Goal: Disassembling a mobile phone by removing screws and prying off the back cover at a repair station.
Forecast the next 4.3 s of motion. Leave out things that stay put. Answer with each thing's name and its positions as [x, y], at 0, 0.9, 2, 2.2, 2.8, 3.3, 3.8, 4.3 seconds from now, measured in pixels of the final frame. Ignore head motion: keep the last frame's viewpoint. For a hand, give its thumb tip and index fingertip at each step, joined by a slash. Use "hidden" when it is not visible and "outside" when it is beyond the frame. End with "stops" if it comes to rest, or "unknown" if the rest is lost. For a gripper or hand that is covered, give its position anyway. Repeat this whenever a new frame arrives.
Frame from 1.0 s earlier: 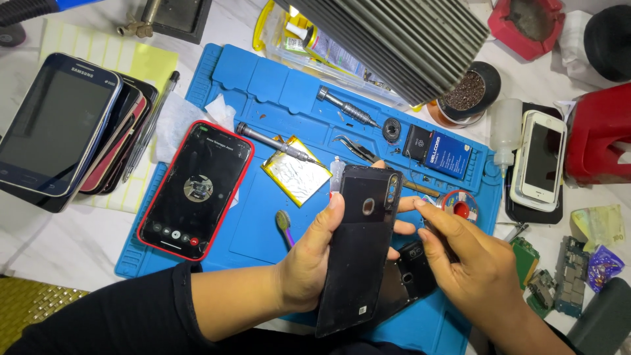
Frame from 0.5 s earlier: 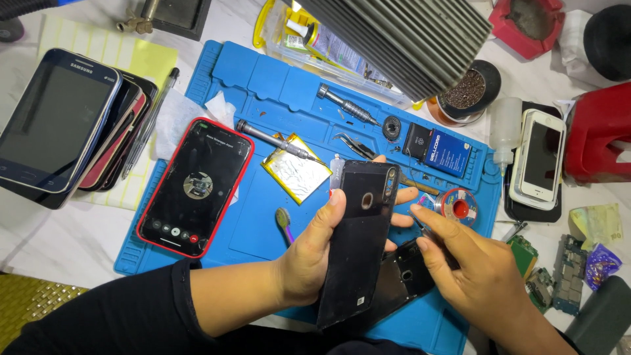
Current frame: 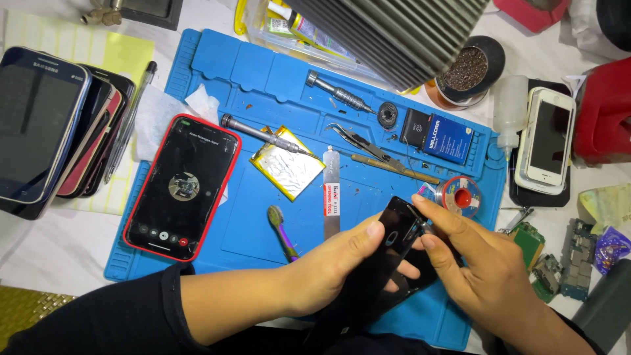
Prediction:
black phone back cover: [368, 268] [374, 276] [369, 275] [372, 274] [392, 280] [422, 251] [416, 253] [422, 240]
smartphone in red case: [182, 187] [182, 187] [182, 187] [182, 187] [182, 187] [186, 189] [199, 195] [193, 193]
small metal precision screwdriver: [434, 233] [431, 240] [427, 233] [426, 230] [456, 223] [512, 227] [504, 226] [507, 210]
left hand: [380, 225]/[421, 226] [385, 237]/[424, 239] [373, 250]/[421, 218] [376, 253]/[421, 219] [384, 265]/[400, 261] [169, 212]/[133, 166] [153, 189]/[177, 189] [113, 213]/[147, 176]
right hand: [430, 241]/[421, 202] [431, 244]/[415, 201] [430, 242]/[416, 203] [428, 238]/[417, 201] [443, 242]/[442, 230] [486, 238]/[479, 236] [481, 235]/[474, 232] [482, 217]/[478, 217]

